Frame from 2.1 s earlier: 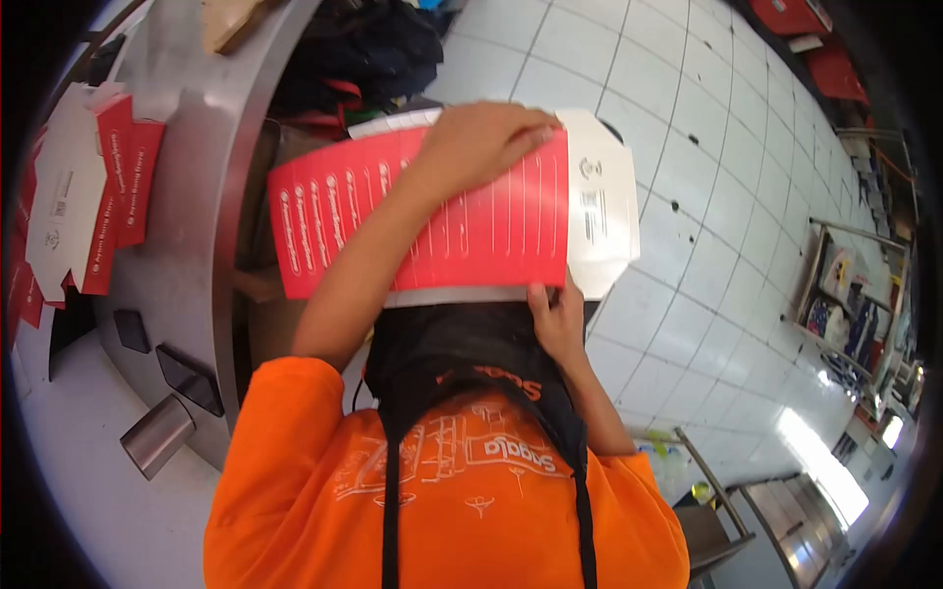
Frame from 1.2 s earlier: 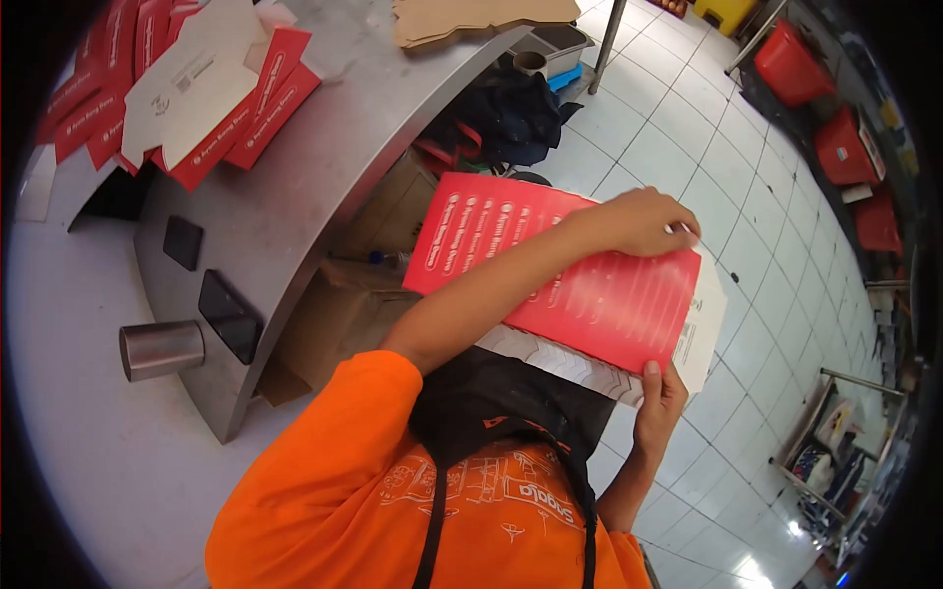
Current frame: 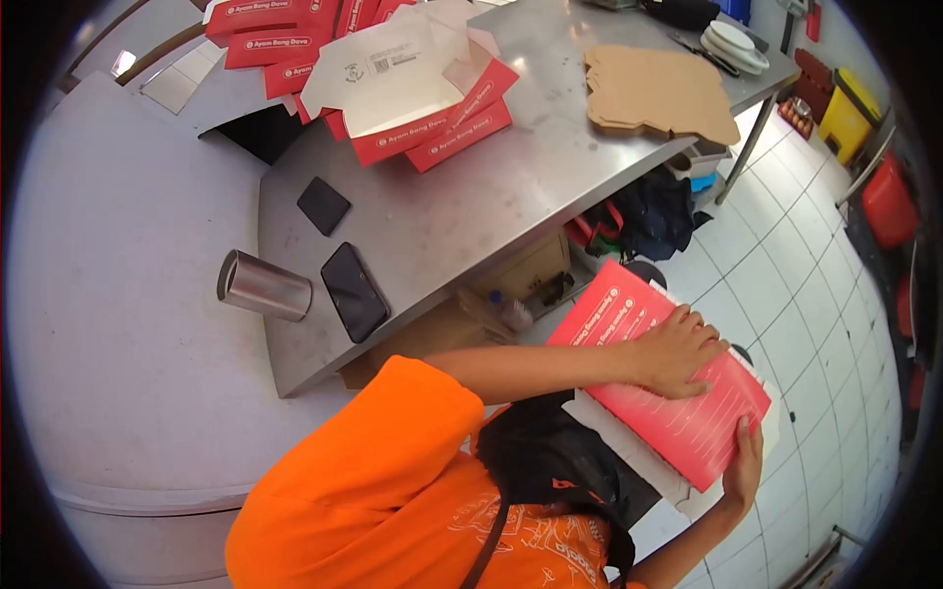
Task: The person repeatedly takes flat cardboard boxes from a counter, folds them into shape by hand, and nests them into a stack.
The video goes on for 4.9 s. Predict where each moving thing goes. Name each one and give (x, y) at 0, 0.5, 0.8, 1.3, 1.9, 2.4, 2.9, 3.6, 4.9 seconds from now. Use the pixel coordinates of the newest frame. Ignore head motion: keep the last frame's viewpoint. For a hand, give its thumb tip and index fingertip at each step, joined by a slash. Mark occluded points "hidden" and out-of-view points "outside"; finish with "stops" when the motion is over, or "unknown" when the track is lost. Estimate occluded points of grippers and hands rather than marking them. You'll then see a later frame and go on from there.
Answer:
stack of nested red boxes: (660, 380) (668, 375) (667, 374) (720, 413) (675, 380) (673, 386) (672, 377) (668, 367) (662, 365)
red and white cardboard box: (405, 85) (405, 85) (359, 73) (885, 385) (762, 463) (744, 449) (743, 445) (739, 439) (751, 428)
red and white cardboard box: (469, 91) (469, 91) (469, 91) (469, 91) (469, 91) (469, 91) (469, 91) (469, 91) (423, 74)
left hand: (703, 389)/(722, 342) (618, 220)/(598, 142) (360, 134)/(360, 121) (832, 381)/(862, 374) (770, 384)/(767, 375) (755, 396)/(763, 372) (758, 402)/(765, 375) (760, 381)/(762, 370) (467, 124)/(454, 112)
right hand: (749, 417)/(740, 402) (785, 432)/(777, 414) (787, 431)/(792, 414) (827, 404)/(833, 393) (757, 428)/(747, 419) (742, 438)/(726, 422) (697, 480)/(699, 478) (770, 365)/(747, 354) (741, 465)/(734, 445)

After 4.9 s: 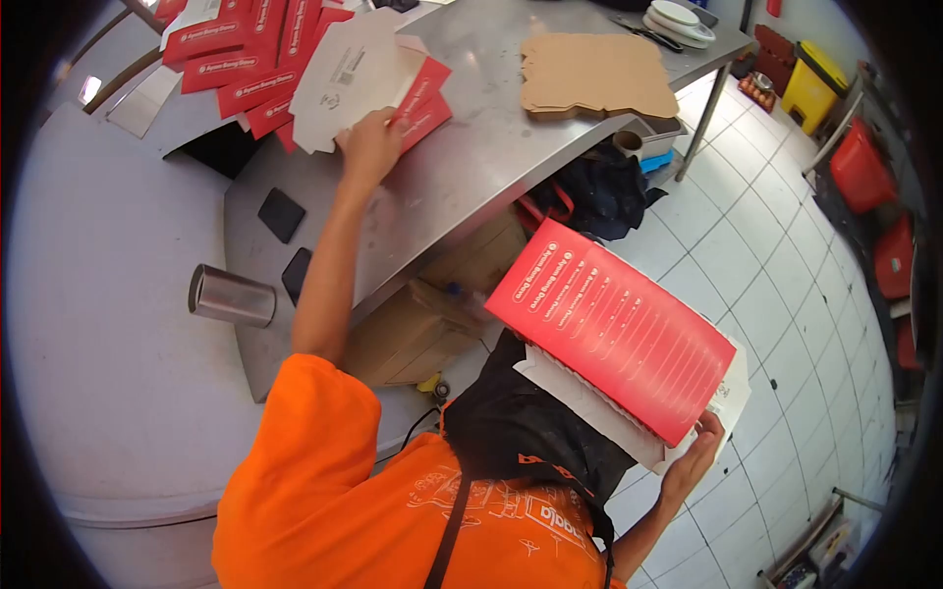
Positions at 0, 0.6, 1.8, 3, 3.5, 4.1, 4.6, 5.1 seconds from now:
stack of nested red boxes: (616, 339) (665, 369) (645, 356) (619, 343) (616, 339) (613, 339) (654, 353) (642, 361)
red and white cardboard box: (361, 81) (815, 407) (739, 432) (712, 417) (715, 411) (711, 408) hidden hidden
red and white cardboard box: (420, 118) (420, 118) (420, 118) (420, 118) (420, 118) (420, 118) (671, 192) (767, 452)
left hand: (405, 124)/(393, 114) (752, 384)/(771, 388) (730, 370)/(734, 346) (726, 356)/(722, 349) (723, 358)/(723, 349) (524, 169)/(487, 106) (610, 224)/(639, 216) (751, 373)/(756, 370)
right hand: (710, 433)/(703, 414) (746, 399)/(776, 376) (684, 460)/(688, 458) (713, 366)/(720, 358) (703, 354)/(716, 339) (723, 459)/(713, 442) (718, 395)/(765, 359) (724, 437)/(727, 432)

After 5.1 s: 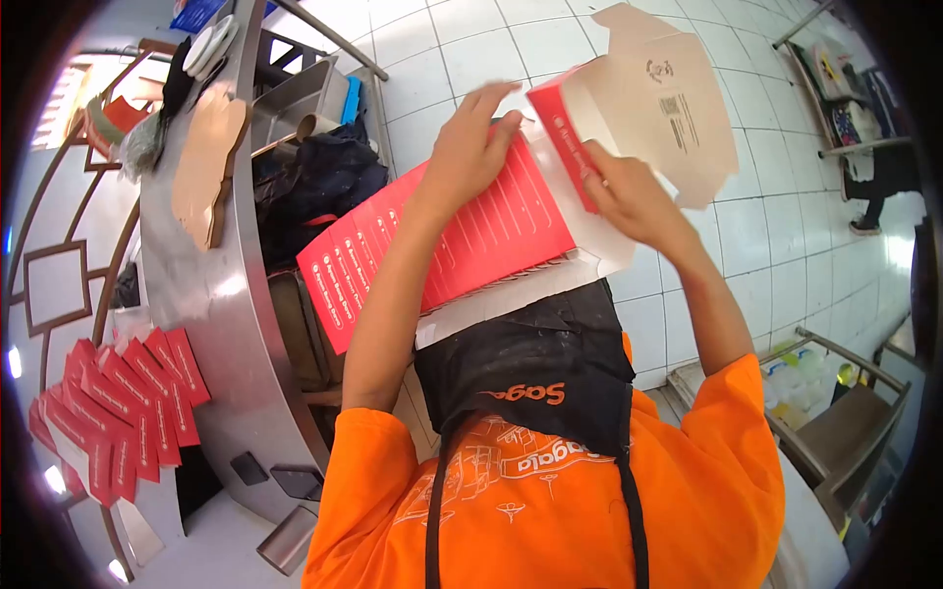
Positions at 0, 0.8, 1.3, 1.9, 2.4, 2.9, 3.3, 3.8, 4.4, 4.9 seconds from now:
stack of nested red boxes: (442, 243) (467, 230) (468, 229) (449, 234) (445, 244) (443, 240) (447, 244) (441, 240) (419, 255) (417, 256)
red and white cardboard box: (634, 121) (594, 168) (594, 183) (594, 187) (585, 179) (577, 178) (569, 178) (556, 172) hidden hidden
left hand: (514, 111)/(522, 100) (525, 131)/(510, 115) (530, 132)/(515, 117) (504, 118)/(508, 121) (502, 123)/(500, 134) (502, 125)/(501, 132) (511, 134)/(507, 137) (181, 238)/(162, 236) (103, 447)/(94, 449) unknown
right hand: (588, 170)/(588, 162) (607, 251)/(597, 220) (586, 258)/(578, 254) (539, 133)/(537, 135) (525, 136)/(525, 130) (516, 129)/(507, 110) (566, 257)/(564, 241) (606, 194)/(584, 186) (554, 172)/(550, 161) (556, 143)/(553, 140)

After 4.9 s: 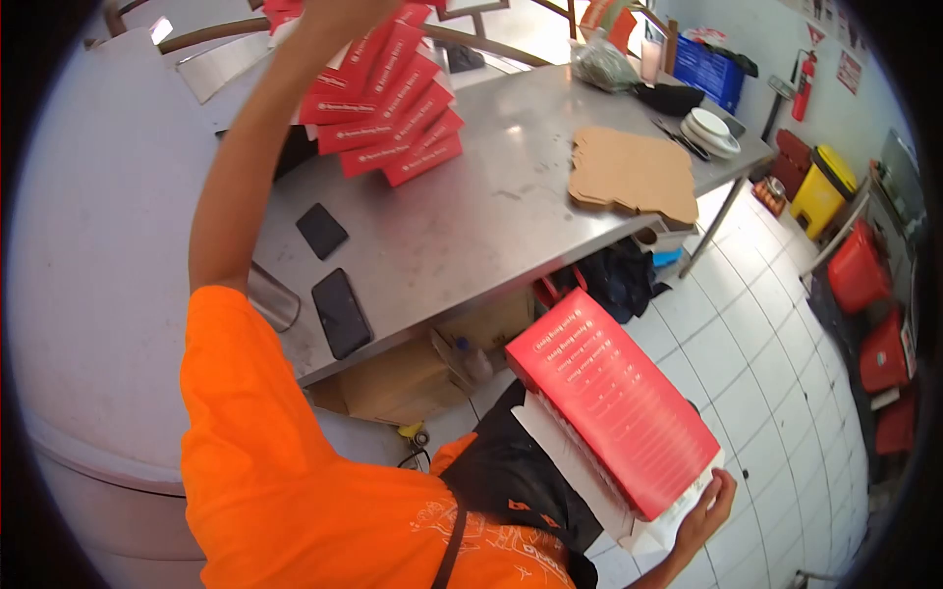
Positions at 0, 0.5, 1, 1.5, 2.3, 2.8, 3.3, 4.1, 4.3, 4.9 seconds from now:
stack of nested red boxes: (616, 409) (616, 410) (675, 447) (634, 430) (632, 435) (638, 432) (618, 421) (615, 419) stops
red and white cardboard box: (361, 12) (451, 106) (804, 447) (702, 526) (692, 510) (681, 514) (682, 506) (691, 503) stops
red and white cardboard box: (376, 32) (521, 176) (499, 144) (499, 144) (499, 144) (499, 144) (499, 144) (499, 144) (499, 144) (508, 118)
left hand: outside (522, 153)/(518, 147) (780, 404)/(787, 398) (724, 453)/(716, 447) (719, 462)/(718, 446) (723, 449)/(715, 445) (719, 441)/(706, 437) (631, 521)/(676, 490) (633, 520)/(678, 486) (494, 159)/(497, 154)
right hand: (718, 479)/(715, 474) (709, 495)/(704, 489) (747, 454)/(792, 432) (707, 481)/(699, 472) (645, 532)/(646, 533) (710, 491)/(721, 475) (699, 453)/(703, 446) (659, 522)/(655, 501) (647, 522)/(643, 505) (699, 507)/(703, 498)

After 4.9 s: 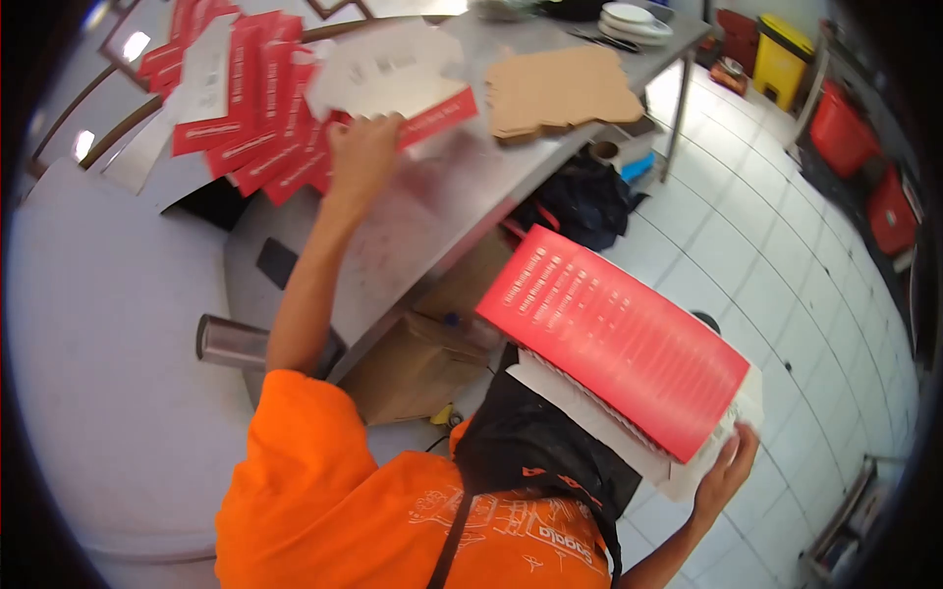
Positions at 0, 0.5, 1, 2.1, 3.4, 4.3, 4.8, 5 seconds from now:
stack of nested red boxes: (616, 350) (677, 389) (645, 365) (640, 361) (622, 356) (627, 360) (617, 348) (615, 344)
red and white cardboard box: (395, 85) (819, 426) (742, 442) (723, 443) (726, 431) (724, 428) hidden hidden
red and white cardboard box: (214, 71) (214, 71) (214, 71) (214, 71) (214, 71) (214, 71) (202, 102) (196, 107)
left hand: (391, 132)/(394, 126) (807, 359)/(828, 343) (752, 374)/(747, 361) (753, 365)/(739, 363) (742, 365)/(733, 363) (646, 175)/(639, 155) (239, 97)/(228, 85) (205, 57)/(198, 51)
right hand: (734, 436)/(739, 423) (787, 376)/(794, 367) (748, 392)/(730, 379) (741, 385)/(743, 377) (729, 370)/(747, 349) (717, 466)/(711, 441) (726, 437)/(719, 424) (730, 435)/(727, 425)

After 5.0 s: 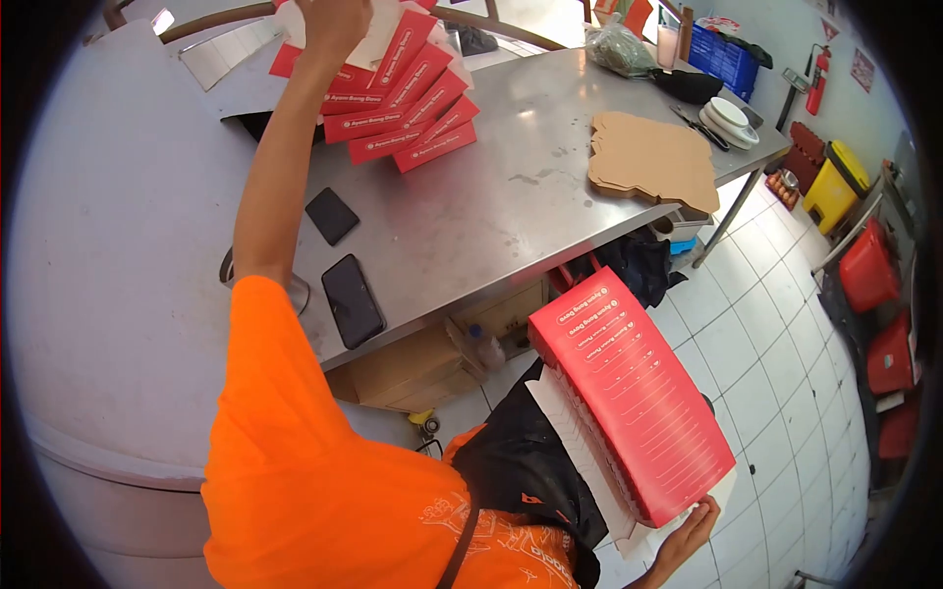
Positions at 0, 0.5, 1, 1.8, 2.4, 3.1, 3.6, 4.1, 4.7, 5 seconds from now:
stack of nested red boxes: (631, 401) (665, 437) (632, 409) (635, 415) (629, 421) (632, 413) (625, 413) stops
red and white cardboard box: (342, 27) (796, 527) (706, 538) (708, 534) (698, 527) (687, 533) (689, 528) (684, 527) (691, 514) (693, 513)
left hand: outside (793, 480)/(811, 491) (736, 465)/(732, 458) (738, 468)/(733, 460) (731, 475)/(729, 462) (738, 459)/(730, 455) (729, 460)/(718, 452) (731, 462)/(717, 457) (731, 462)/(718, 458) (730, 468)/(731, 456)
right hand: (706, 505)/(704, 497) (755, 483)/(764, 478) (710, 497)/(702, 488) (708, 503)/(687, 506) (641, 534)/(643, 532) (723, 481)/(719, 479) (719, 472)/(716, 471) (711, 474)/(710, 478) (714, 455)/(716, 447) (713, 459)/(720, 448)

